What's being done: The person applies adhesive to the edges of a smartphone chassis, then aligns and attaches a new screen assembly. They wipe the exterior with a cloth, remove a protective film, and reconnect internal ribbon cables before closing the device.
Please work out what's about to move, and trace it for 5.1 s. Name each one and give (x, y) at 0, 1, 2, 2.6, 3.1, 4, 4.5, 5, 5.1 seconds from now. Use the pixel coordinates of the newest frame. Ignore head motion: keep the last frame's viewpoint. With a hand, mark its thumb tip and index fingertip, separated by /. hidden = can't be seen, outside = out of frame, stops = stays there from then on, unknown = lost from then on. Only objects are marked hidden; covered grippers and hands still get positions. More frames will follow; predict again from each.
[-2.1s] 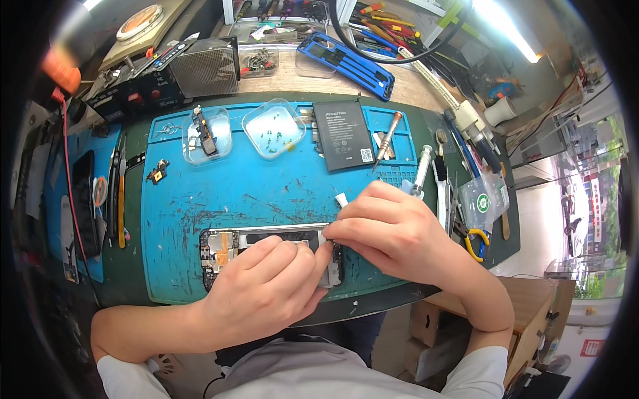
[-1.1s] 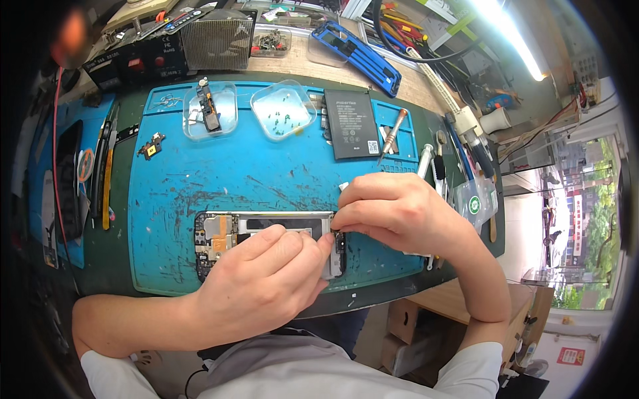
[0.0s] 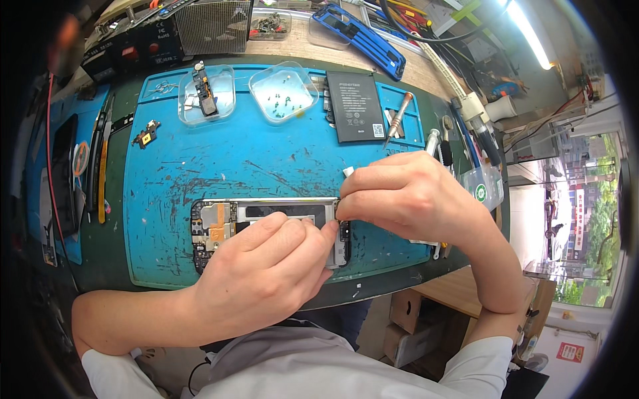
small black phone component with flex tab: hidden hidden (346, 215) (355, 211) (347, 226) (362, 144) (354, 174) (333, 156) (331, 162)
left hand: (308, 272)/(329, 228) (307, 271)/(329, 224) (308, 273)/(330, 226) (306, 269)/(325, 225) (314, 241)/(322, 217) (301, 282)/(309, 214) (299, 236)/(312, 202) (311, 166)/(329, 151) (308, 168)/(326, 152)
right hand: (360, 213)/(356, 207) (354, 214)/(355, 208) (362, 219)/(358, 206) (367, 222)/(360, 205) (358, 234)/(348, 220) (383, 168)/(377, 149) (372, 179)/(356, 170) (341, 168)/(327, 163) (340, 170)/(324, 167)

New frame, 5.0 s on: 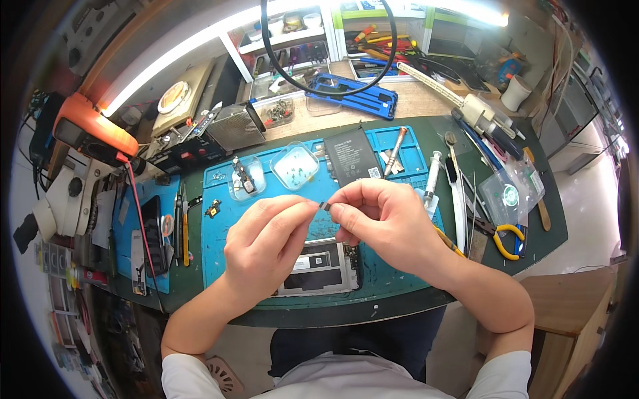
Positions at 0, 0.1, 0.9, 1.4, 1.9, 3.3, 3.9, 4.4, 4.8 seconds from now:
small black phone component with flex tab: (326, 206) (327, 211) (330, 221) (333, 228) (334, 237) (338, 242) (335, 233) (332, 233) (339, 239)
left hand: (312, 216)/(312, 205) (312, 218)/(314, 205) (317, 228)/(322, 218) (317, 235)/(320, 226) (319, 242)/(319, 236) (324, 242)/(324, 245) (323, 231)/(329, 237) (326, 231)/(337, 236) (329, 269)/(330, 241)
right hand: (333, 213)/(328, 212) (333, 215)/(329, 215) (339, 227)/(337, 221) (339, 236)/(338, 229) (340, 243)/(338, 237) (345, 245)/(339, 240) (380, 201)/(372, 190) (343, 236)/(339, 226) (373, 245)/(376, 236)

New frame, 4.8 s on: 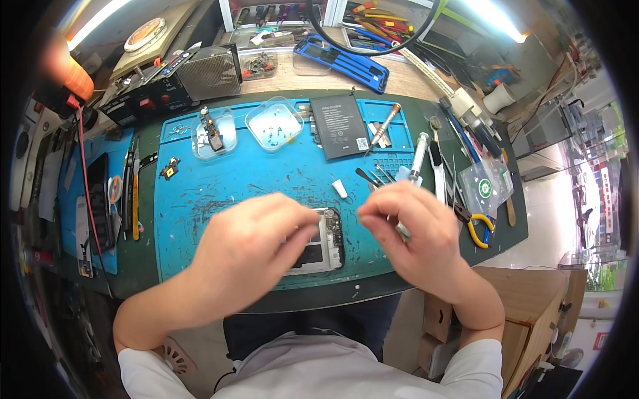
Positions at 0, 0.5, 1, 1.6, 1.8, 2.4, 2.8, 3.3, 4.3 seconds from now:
small black phone component with flex tab: (323, 212) (328, 220) (333, 227) stops
left hand: (310, 246)/(314, 213) (314, 288)/(322, 230) (317, 289)/(321, 236) (318, 283)/(319, 238) (318, 283)/(319, 237) (318, 282)/(320, 240) (317, 282)/(321, 239) (314, 284)/(321, 239) (319, 280)/(323, 241)
right hand: (364, 222)/(371, 212) (365, 240)/(369, 230) (367, 242)/(345, 226) (367, 245)/(342, 226) (366, 246)/(340, 227) (367, 252)/(340, 231) (365, 248)/(343, 227) (366, 231)/(358, 205) (352, 236)/(336, 215)

